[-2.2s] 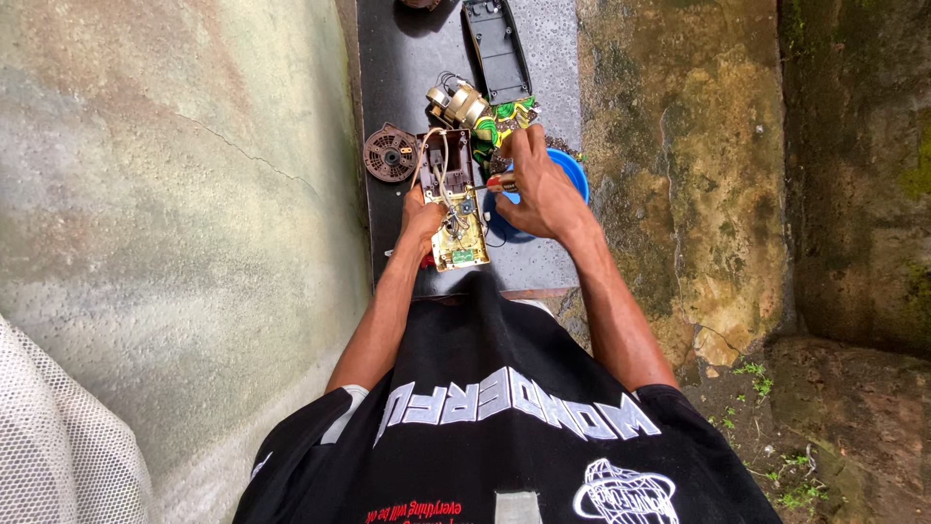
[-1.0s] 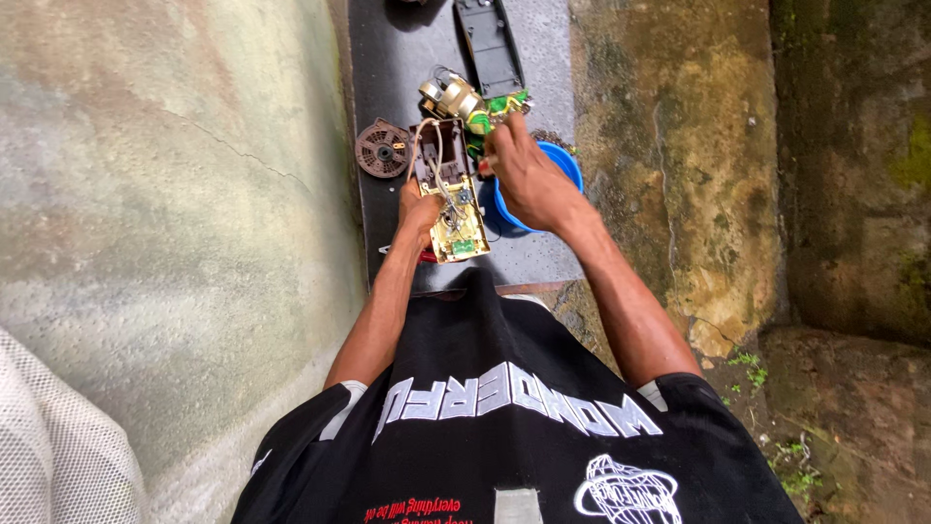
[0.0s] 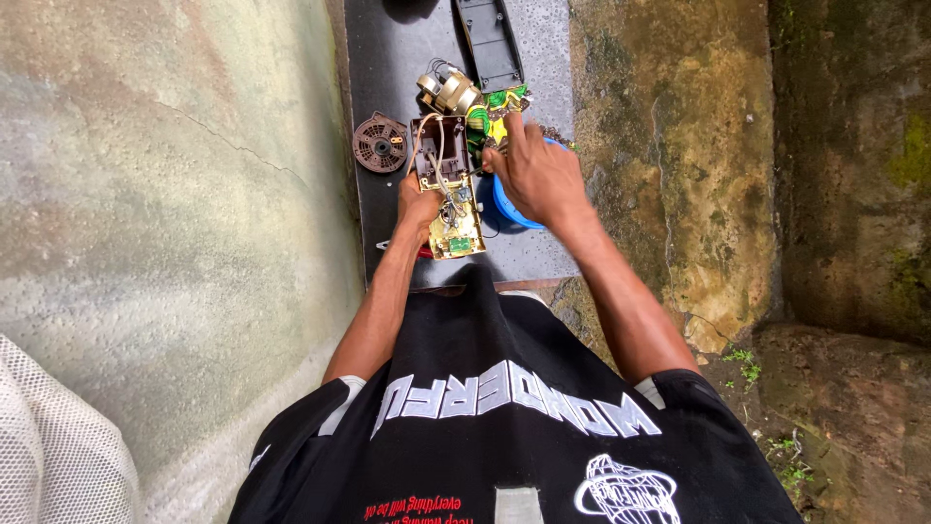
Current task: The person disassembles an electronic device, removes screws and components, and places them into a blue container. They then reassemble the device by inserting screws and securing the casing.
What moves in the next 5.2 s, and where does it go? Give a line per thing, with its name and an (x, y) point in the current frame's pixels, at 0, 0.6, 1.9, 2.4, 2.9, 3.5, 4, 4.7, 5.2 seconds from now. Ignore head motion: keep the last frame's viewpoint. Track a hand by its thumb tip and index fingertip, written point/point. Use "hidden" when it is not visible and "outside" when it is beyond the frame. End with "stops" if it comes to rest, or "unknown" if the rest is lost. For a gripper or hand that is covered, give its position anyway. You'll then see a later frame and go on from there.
screwdriver with stars-and-stripes handle: (486, 166) (490, 165) (485, 177) (488, 170) (492, 168) (545, 166) (531, 165) (548, 173) (547, 183)
right hand: (490, 151)/(512, 135) (501, 149)/(512, 142) (495, 186)/(497, 155) (489, 170)/(505, 159) (491, 165)/(506, 163) (539, 162)/(535, 156) (527, 174)/(526, 173) (543, 178)/(552, 172) (531, 203)/(538, 209)

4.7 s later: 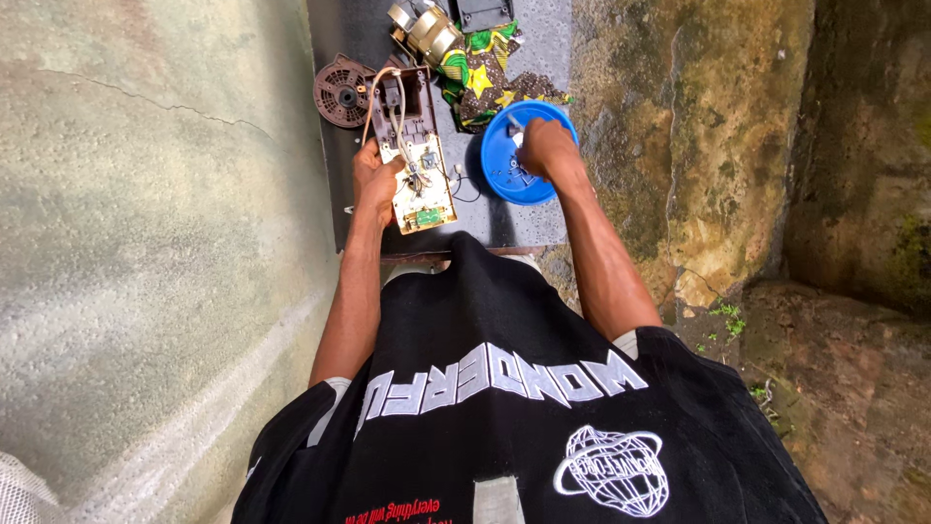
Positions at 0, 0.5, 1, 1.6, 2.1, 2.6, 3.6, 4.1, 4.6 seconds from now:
screwdriver with stars-and-stripes handle: (529, 141) (529, 151) (527, 146) (515, 132) (442, 132) (438, 129) (444, 130) (478, 111) (492, 150)
right hand: (523, 148)/(534, 140) (511, 172)/(519, 179) (504, 175)/(515, 167) (486, 145)/(481, 143) (417, 138)/(413, 135) (420, 139)/(419, 137) (422, 136)/(419, 125) (448, 77)/(445, 84) (492, 74)/(462, 118)

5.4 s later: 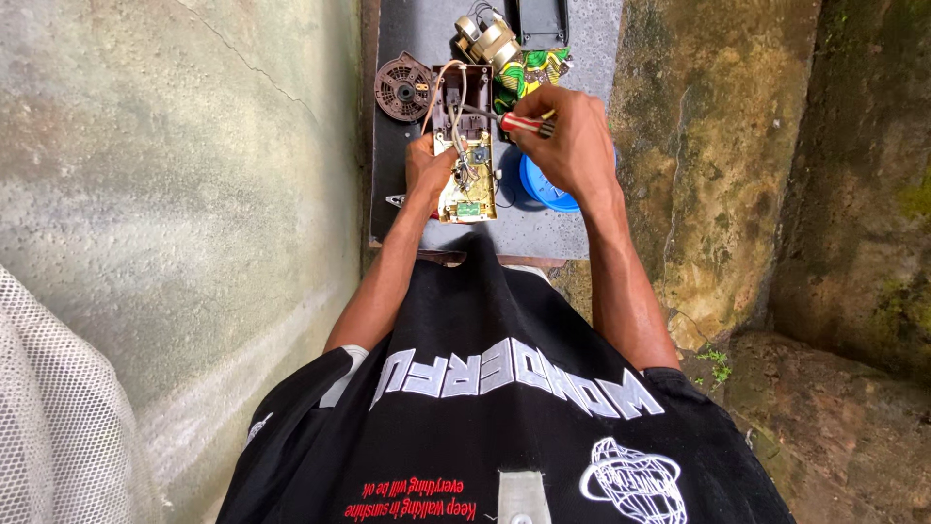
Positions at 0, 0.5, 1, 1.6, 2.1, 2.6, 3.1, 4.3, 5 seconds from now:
screwdriver with stars-and-stripes handle: (506, 121) (500, 126) (496, 128) (484, 123) (490, 131) stops
right hand: (520, 133)/(520, 114) (508, 127)/(512, 113) (502, 129)/(507, 119) (489, 128)/(496, 114) (493, 116)/(506, 78) (498, 132)/(498, 111) (493, 122)/(516, 98) (501, 122)/(520, 99) (491, 125)/(513, 115)

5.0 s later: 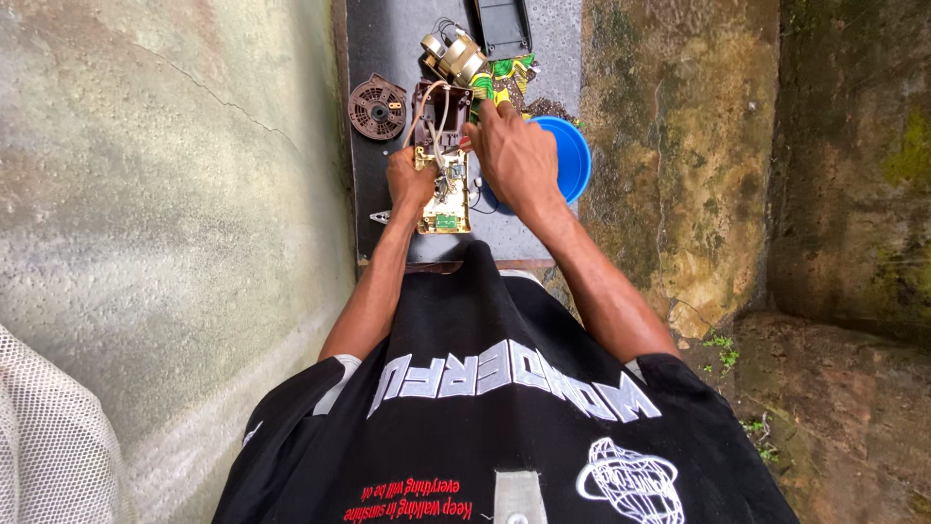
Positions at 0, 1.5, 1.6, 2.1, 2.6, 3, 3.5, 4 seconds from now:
screwdriver with stars-and-stripes handle: (467, 141) (470, 160) (471, 159) (473, 159) (480, 157) (555, 142) (556, 174) (552, 171)
right hand: (467, 134)/(487, 122) (481, 164)/(473, 155) (481, 163)/(478, 156) (472, 159)/(478, 154) (476, 160)/(485, 155) (541, 138)/(542, 121) (542, 178)/(541, 174) (531, 161)/(534, 166)

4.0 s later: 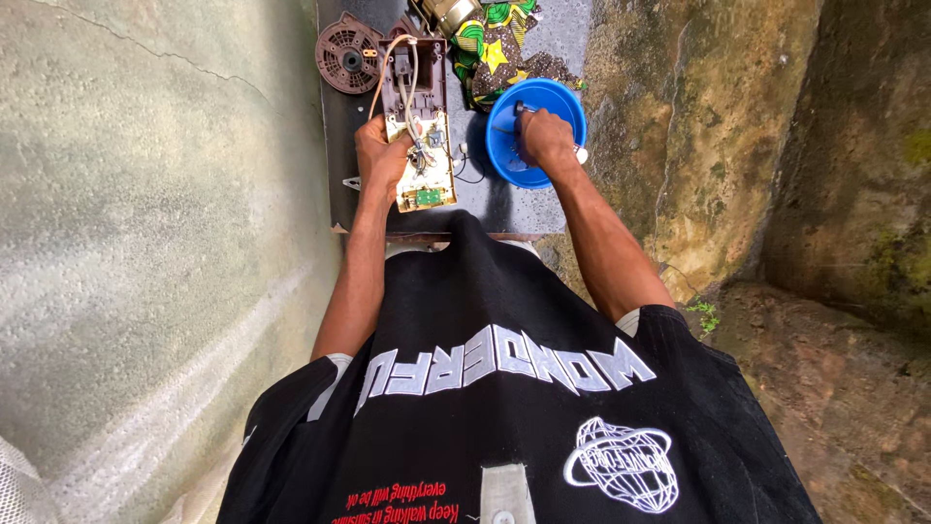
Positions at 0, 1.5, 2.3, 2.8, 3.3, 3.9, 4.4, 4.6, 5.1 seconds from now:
open brown device casing with circuit board: (416, 124) (427, 120) (432, 123) (431, 125) (435, 127) (432, 126) stops
right hand: (527, 123)/(531, 128) (525, 97)/(524, 95) (413, 113)/(410, 107) (421, 110)/(414, 111) (419, 114)/(421, 102) (459, 103)/(460, 96) (565, 118)/(554, 117) (555, 129)/(561, 107) (569, 120)/(573, 110)

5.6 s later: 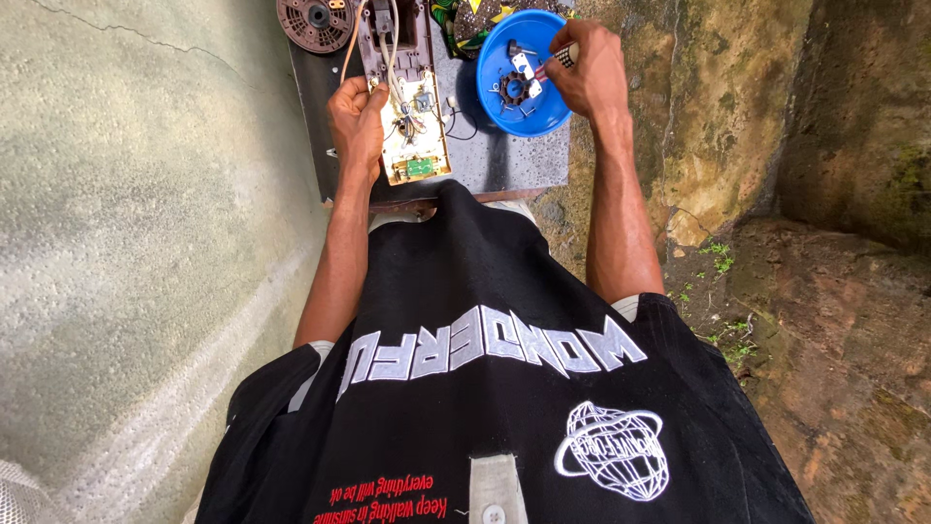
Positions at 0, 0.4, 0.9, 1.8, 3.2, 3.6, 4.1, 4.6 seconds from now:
screwdriver with stars-and-stripes handle: (545, 70) (547, 54) (493, 42) (393, 78) hidden hidden hidden hidden
left hand: (383, 86)/(384, 90) (382, 86)/(383, 89) (382, 83)/(383, 85) (387, 80)/(387, 77) (384, 93)/(369, 95) (379, 87)/(370, 102) (389, 94)/(370, 98) (377, 84)/(373, 107)
right hand: (554, 60)/(560, 50) (560, 40)/(566, 30) (509, 21)/(525, 12) (411, 61)/(421, 54) (368, 136)/(355, 106) (377, 128)/(363, 83) (351, 115)/(356, 75) (354, 96)/(370, 46)

